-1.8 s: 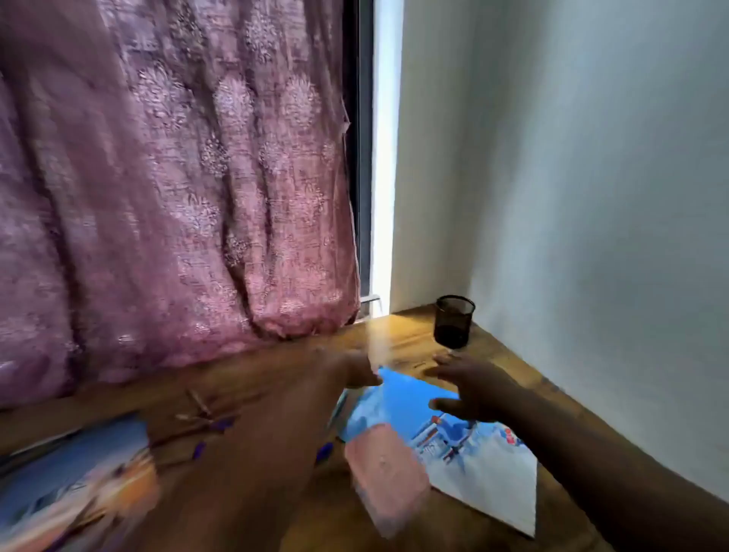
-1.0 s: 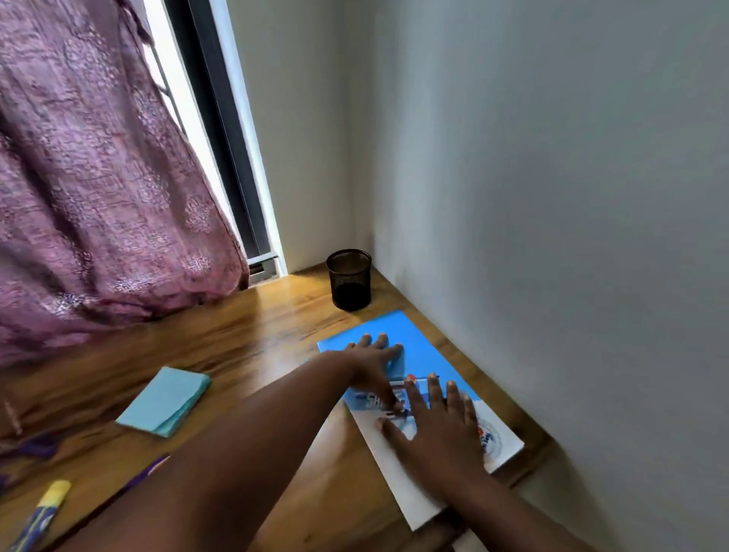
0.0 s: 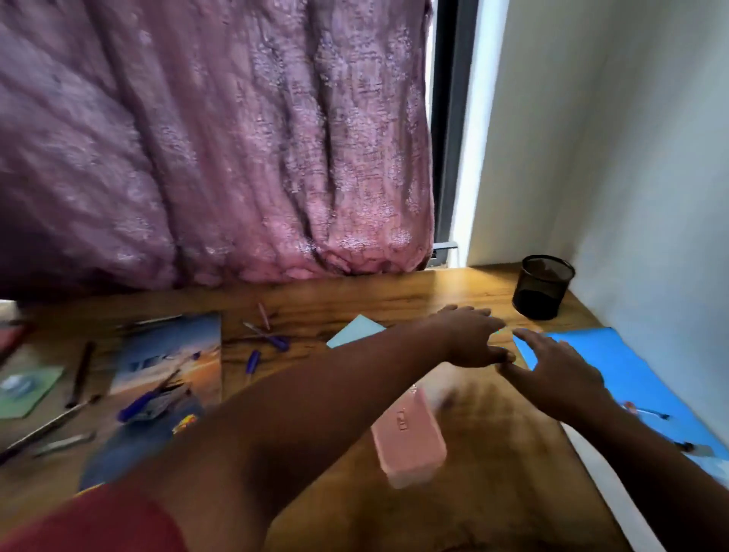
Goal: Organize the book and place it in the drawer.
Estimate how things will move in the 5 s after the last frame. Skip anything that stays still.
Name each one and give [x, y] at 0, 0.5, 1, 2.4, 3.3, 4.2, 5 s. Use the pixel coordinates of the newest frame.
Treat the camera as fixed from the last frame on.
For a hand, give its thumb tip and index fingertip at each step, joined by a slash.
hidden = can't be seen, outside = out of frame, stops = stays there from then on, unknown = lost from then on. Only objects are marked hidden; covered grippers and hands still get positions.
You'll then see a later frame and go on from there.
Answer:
notebook with car and sunset cover: [160, 393] [160, 393] [154, 401] [163, 396] [94, 348] [638, 398] [625, 442]
clear pen with blue cap: [148, 396] [148, 396] [148, 396] [220, 358] [232, 365] stops
left hand: [511, 352]/[504, 316] [156, 344]/[151, 344] [132, 356]/[120, 346] [143, 353]/[136, 351] [92, 277]/[110, 284] [546, 326]/[538, 322] [506, 335]/[474, 309]
right hand: [495, 358]/[512, 327] [173, 381]/[181, 372] [165, 408]/[188, 397] [223, 368]/[212, 366] [153, 333]/[175, 324] [682, 391]/[683, 368] [593, 391]/[605, 365]

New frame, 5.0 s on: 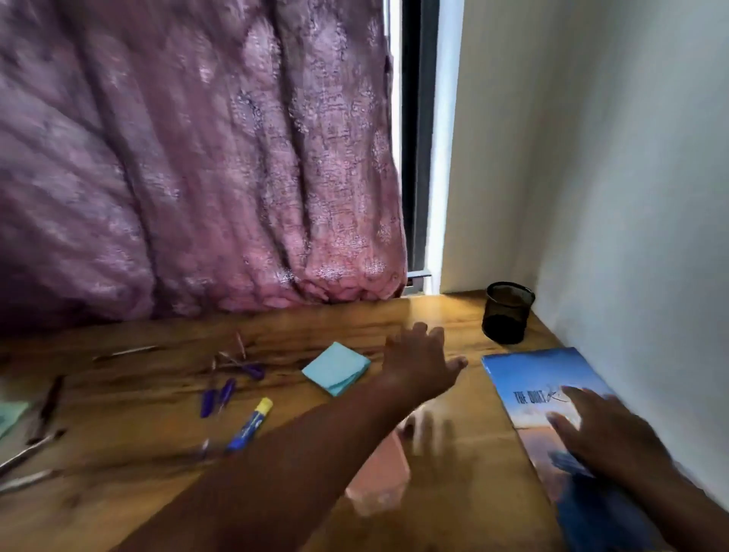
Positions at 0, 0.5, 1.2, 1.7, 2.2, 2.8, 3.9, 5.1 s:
green and red WHY book: outside outside outside outside outside [325, 409] [583, 449] [582, 433]
left hand: [466, 357]/[438, 332] outside outside outside outside [312, 295]/[306, 307] [533, 383]/[531, 377] outside
right hand: [548, 409]/[561, 384] [70, 348]/[105, 332] outside outside outside [348, 461]/[376, 410] [649, 482]/outside outside

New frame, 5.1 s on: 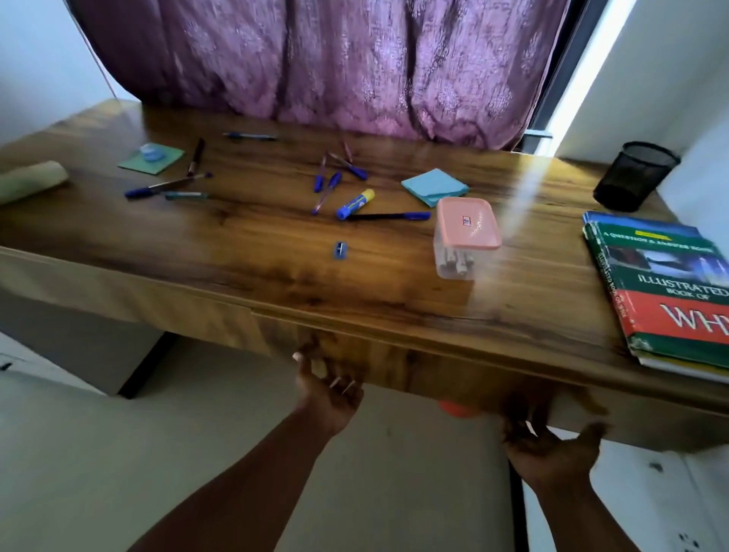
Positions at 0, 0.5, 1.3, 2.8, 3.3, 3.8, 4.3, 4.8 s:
blue and white notebook: [683, 369] [683, 369] [683, 369] [695, 420] outside outside outside hidden
notebook with car and sunset cover: [644, 223] [644, 223] [644, 223] [623, 393] outside outside outside hidden
green and red WHY book: [672, 290] [672, 290] [672, 290] [678, 326] outside [648, 495] [610, 480] [606, 500]
wooden desk drawer: [456, 381] [503, 432] [481, 501] [511, 503] stops
left hand: [302, 346]/[347, 360] [380, 432]/[389, 434] outside [680, 327]/[663, 344] outside [584, 506]/[576, 470] [567, 499]/[554, 467] [537, 512]/[524, 485]
right hand: [608, 409]/[533, 399] [597, 498]/[591, 501] outside outside unknown

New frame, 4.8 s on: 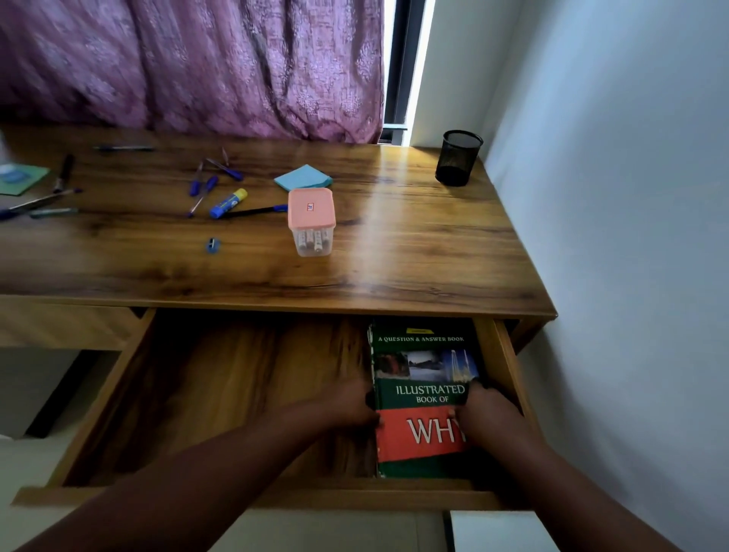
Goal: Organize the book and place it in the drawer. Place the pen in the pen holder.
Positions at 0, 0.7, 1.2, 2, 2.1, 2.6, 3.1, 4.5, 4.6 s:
wooden desk drawer: [302, 410] [323, 401] [345, 347] [345, 335] [345, 335] [319, 322] hidden hidden hidden
clear pen with blue cap: [203, 196] [203, 196] [203, 196] [203, 196] [203, 196] [203, 196] [203, 196] [305, 20] [355, 15]
dark pen with blue cap: [256, 211] [256, 211] [256, 211] [256, 211] [256, 211] [256, 211] [256, 211] [366, 4] outside
left hand: [382, 420]/[378, 404] [326, 469]/[308, 404] [334, 369]/[314, 307] [332, 337]/[314, 294] [334, 335]/[315, 294] [297, 318]/[303, 288] [170, 181]/[174, 182] [311, 13]/outside [361, 13]/outside
right hand: [452, 405]/[463, 390] [409, 444]/[422, 414] [384, 377]/[410, 315] [389, 322]/[409, 301] [390, 321]/[409, 299] [352, 277]/[380, 290] [244, 176]/[234, 177] [390, 2]/outside outside

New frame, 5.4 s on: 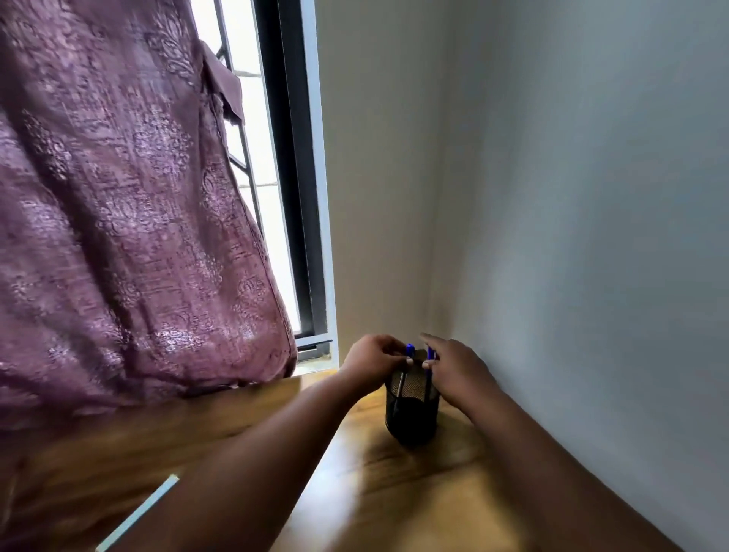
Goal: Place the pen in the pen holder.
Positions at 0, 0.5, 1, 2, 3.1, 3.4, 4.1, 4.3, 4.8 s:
clear pen with blue cap: [404, 372] [385, 387] hidden hidden hidden hidden hidden hidden hidden
dark pen with blue cap: [429, 373] [394, 376] hidden hidden hidden hidden hidden hidden hidden
clear pen with blue cap: outside outside outside [12, 398] [409, 377] hidden hidden hidden hidden
clear pen with blue cap: outside outside outside [221, 349] [424, 372] hidden hidden hidden hidden
pink pen: [14, 496] [14, 496] [14, 496] [14, 496] [14, 496] [14, 496] [14, 496] outside [50, 430]
left hand: [411, 363]/[408, 352] [249, 420]/[251, 400] outside [27, 370]/[23, 374] [411, 366]/[402, 348] [334, 379]/[327, 371] outside outside outside
right hand: [427, 360]/[421, 329] [267, 359]/[255, 341] outside [230, 298]/[226, 287] [420, 362]/[427, 338] [356, 357]/[361, 321] outside outside [19, 450]/[42, 442]

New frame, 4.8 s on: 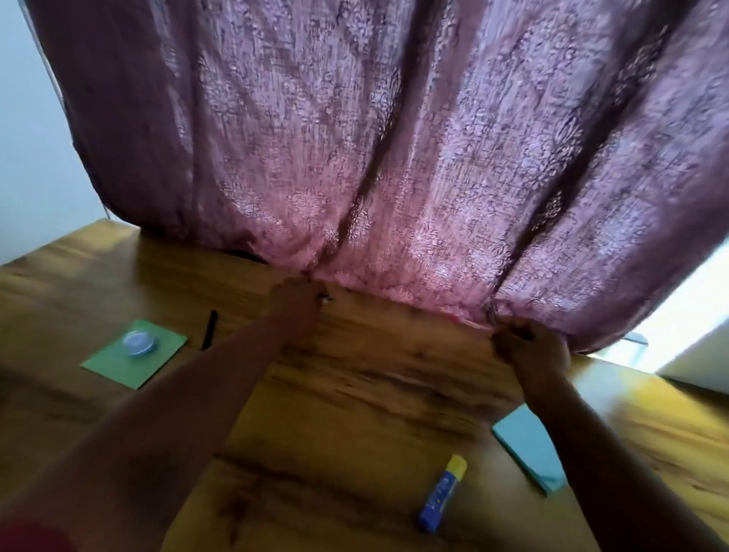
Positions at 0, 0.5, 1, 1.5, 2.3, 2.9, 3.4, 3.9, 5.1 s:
light blue pen: [326, 298] outside outside outside hidden hidden hidden hidden hidden
pink pen: [497, 324] outside outside outside hidden hidden hidden hidden hidden
clear pen with blue cap: [163, 409] [163, 409] [163, 409] [163, 409] [163, 409] [177, 416] [219, 300] outside outside
black pen: [210, 330] [210, 330] [210, 330] [210, 330] [210, 330] [208, 344] [314, 276] outside outside
left hand: [321, 302]/[327, 294] [725, 308]/[722, 295] outside outside [126, 410]/[141, 395] [87, 434]/[102, 417] [146, 280]/[149, 281] outside outside
right hand: [493, 332]/[496, 332] outside outside outside [305, 360]/[297, 360] [205, 393]/[190, 388] [307, 272]/[294, 264] outside outside

